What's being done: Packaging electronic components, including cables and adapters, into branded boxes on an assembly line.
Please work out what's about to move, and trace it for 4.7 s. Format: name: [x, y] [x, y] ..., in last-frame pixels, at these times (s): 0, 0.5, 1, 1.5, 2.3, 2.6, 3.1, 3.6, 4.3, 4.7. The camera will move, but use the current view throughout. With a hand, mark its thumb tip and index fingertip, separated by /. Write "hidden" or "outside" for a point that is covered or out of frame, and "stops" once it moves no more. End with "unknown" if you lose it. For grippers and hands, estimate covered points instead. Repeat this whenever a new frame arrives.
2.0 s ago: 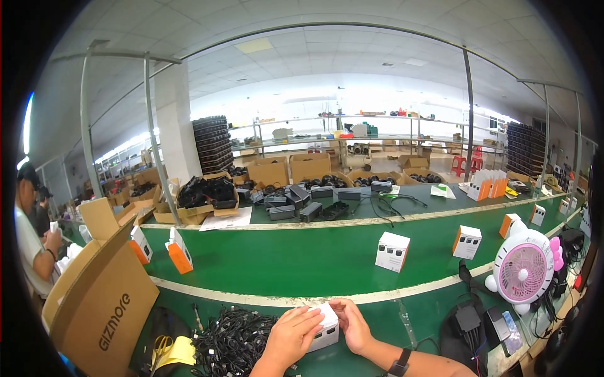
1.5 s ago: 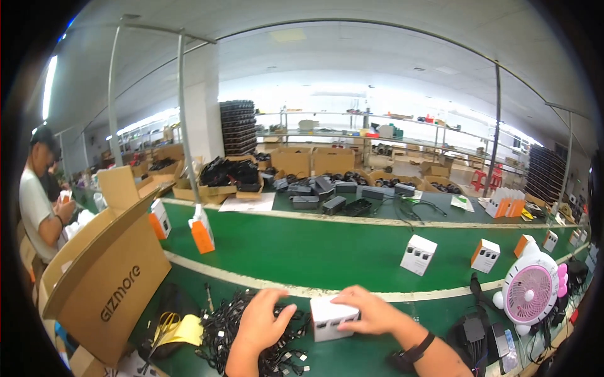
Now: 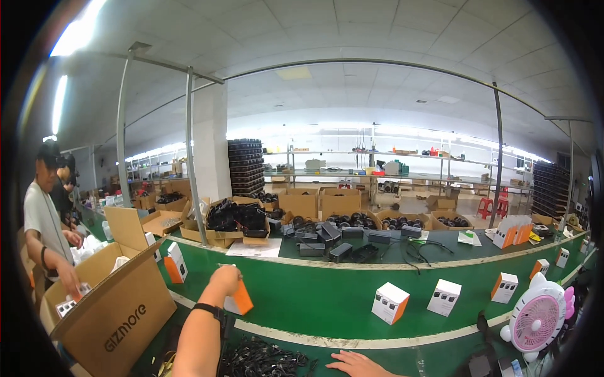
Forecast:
white and orange product box: [238, 294] [334, 359] [343, 364] [339, 365] [334, 363] [332, 363] [327, 362] stops
coiled black USB cable: hidden hidden outside [341, 354] [320, 349] [332, 352] [331, 349] [326, 349] hidden hidden
left hand: [235, 282]/[238, 280] [328, 329]/[332, 318] outside/[354, 375] [332, 362]/[331, 356] [321, 351]/[314, 349] [326, 356]/[323, 353] [321, 357]/[324, 353] [316, 354]/[314, 352] [301, 355]/[305, 342] [318, 350]/[320, 343]
right hand: outside/[332, 364] [329, 363]/[344, 327] [351, 358]/[360, 342] [350, 358]/[362, 345] [337, 365]/[350, 359] [336, 362]/[348, 354] [335, 362]/[340, 349] [335, 362]/[342, 348] [329, 361]/[335, 348] [339, 356]/[336, 349]

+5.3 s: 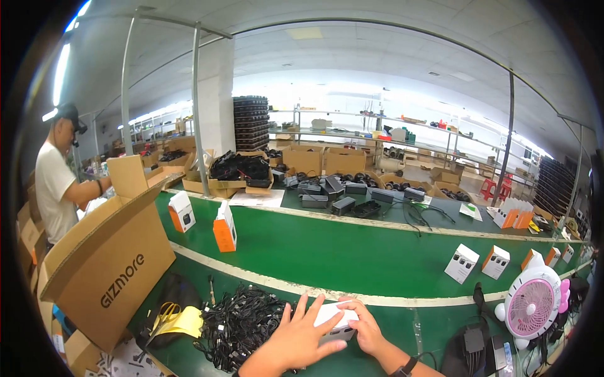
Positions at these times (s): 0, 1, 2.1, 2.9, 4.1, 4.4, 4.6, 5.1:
white and orange product box: [337, 322] [339, 259] [457, 262] stops
white and orange product box: [225, 228] [225, 228] [248, 218] [372, 320] [380, 328] [377, 324] [370, 329] [372, 331]
left hand: [344, 348]/[339, 313] [316, 329]/[301, 315] [352, 350]/[351, 350] [350, 341]/[350, 332] [340, 316]/[339, 314] [334, 323]/[338, 318] [323, 312]/[324, 302] [347, 334]/[356, 322]
right hand: [350, 322]/[339, 306] [342, 277]/[355, 238] [241, 240]/[262, 224] [374, 318]/[383, 298] [353, 316]/[369, 296] [359, 317]/[374, 297] [356, 323]/[358, 310] [360, 314]/[363, 308]

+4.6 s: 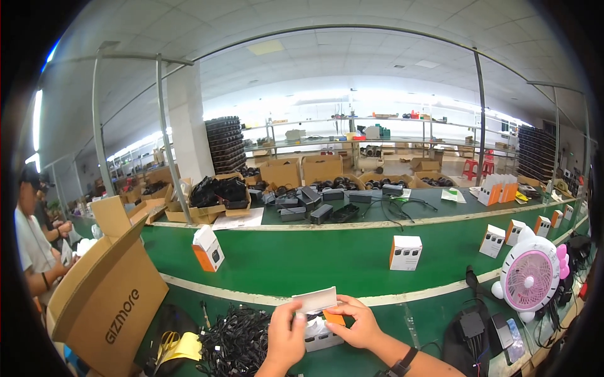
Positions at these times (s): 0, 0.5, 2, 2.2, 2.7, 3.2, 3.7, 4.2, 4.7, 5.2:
white and orange product box: [319, 323] [329, 327] [355, 257] [355, 259] [367, 256] [357, 256] [329, 254] [370, 257] stops
white and orange product box: [208, 249] [208, 249] [208, 249] [208, 249] [208, 249] [208, 249] [208, 249] [208, 249] [260, 265] [289, 320]
left hand: [297, 314]/[298, 305] [323, 332]/[329, 320] [301, 333]/[299, 322] [299, 331]/[299, 327] [297, 334]/[298, 329] [297, 339]/[300, 330] [299, 331]/[307, 328] [326, 348]/[327, 347] [332, 343]/[334, 340] [317, 322]/[316, 314]
right hand: [332, 321]/[331, 309] [337, 313]/[340, 307] [345, 274]/[342, 248] [346, 275]/[349, 240] [360, 252]/[357, 238] [356, 254]/[356, 233] [329, 258]/[320, 234] [262, 258]/[288, 231] [309, 244]/[308, 238] [328, 305]/[342, 288]

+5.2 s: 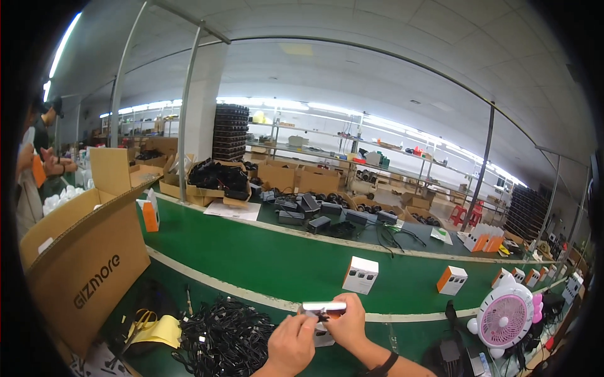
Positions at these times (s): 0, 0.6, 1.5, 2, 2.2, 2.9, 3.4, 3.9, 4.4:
white and orange product box: [323, 321] [319, 319] [310, 327] [311, 324] [312, 324] [317, 332] [314, 335] [336, 296] [362, 288]
coiled black USB cable: [321, 318] [326, 323] [306, 317] [311, 316] [313, 316] hidden hidden hidden hidden
left hand: [315, 328]/[318, 320] [312, 331]/[318, 325] [289, 331]/[299, 325] [301, 330]/[314, 315] [300, 331]/[310, 315] [309, 332]/[314, 317] [315, 359]/[316, 335] [281, 330]/[275, 319] [295, 375]/[291, 369]
right hand: [320, 314]/[336, 299] [318, 321]/[331, 309] [309, 330]/[318, 309] [314, 326]/[322, 314] [317, 324]/[321, 315] [316, 321]/[323, 308] [321, 326]/[313, 312] [337, 309]/[350, 289] [374, 289]/[375, 279]

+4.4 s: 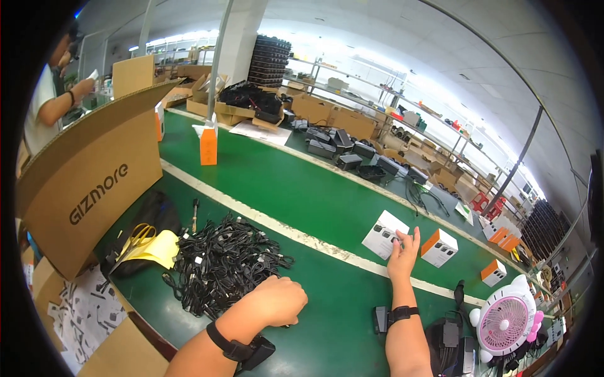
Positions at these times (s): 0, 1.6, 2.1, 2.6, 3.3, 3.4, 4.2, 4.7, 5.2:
white and orange product box: [385, 236] [454, 261] stops
left hand: [292, 318]/[290, 310] [353, 325]/[355, 304] [390, 306]/outside unknown
right hand: [394, 241]/[399, 231] [370, 250]/[373, 247] [342, 235]/[346, 234] [353, 243]/[356, 242] [354, 243]/[357, 241] [354, 243]/[357, 242] [353, 243]/[356, 242] [362, 246]/[365, 243] [361, 248]/[363, 247]

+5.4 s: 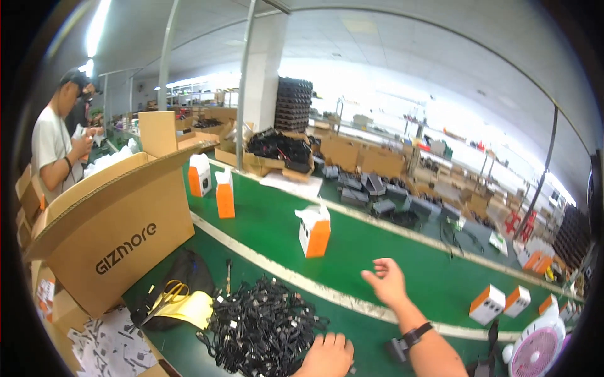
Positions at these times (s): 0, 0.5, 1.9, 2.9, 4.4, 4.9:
white and orange product box: [314, 231] [341, 244] [368, 335] [360, 338] [362, 341] [362, 348]
left hand: [355, 361]/[348, 352] [362, 375]/[361, 372] [367, 326]/[379, 319] [359, 321]/[355, 308] [362, 343]/[367, 312] [359, 352]/[374, 340]
right hand: [362, 275]/[376, 263] [347, 243]/[361, 231] [372, 338]/[387, 318] [374, 337]/[387, 326] [373, 345]/[397, 334] [379, 351]/[387, 332]

